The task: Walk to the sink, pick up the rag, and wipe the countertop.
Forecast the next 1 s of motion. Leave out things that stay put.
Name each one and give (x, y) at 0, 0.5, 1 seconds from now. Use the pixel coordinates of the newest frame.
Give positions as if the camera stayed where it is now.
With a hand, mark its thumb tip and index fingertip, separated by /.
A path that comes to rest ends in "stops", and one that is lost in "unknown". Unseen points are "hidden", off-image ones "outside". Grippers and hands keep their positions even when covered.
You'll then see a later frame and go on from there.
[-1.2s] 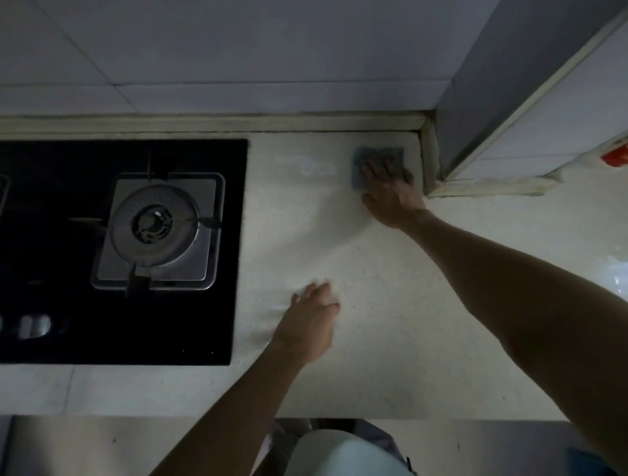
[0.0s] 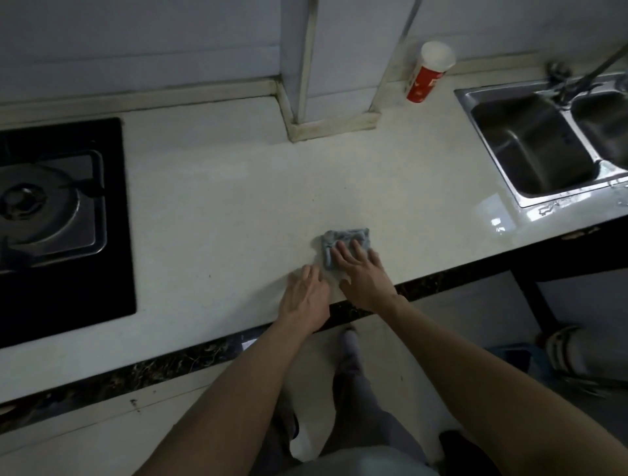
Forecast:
blue-gray cleaning rag: (346, 247) (384, 166) (470, 176)
left hand: (320, 293)/(321, 280) (373, 254)/(365, 235) (379, 257)/(374, 249)
right hand: (339, 280)/(333, 245) (383, 189)/(373, 163) (443, 176)/(461, 166)

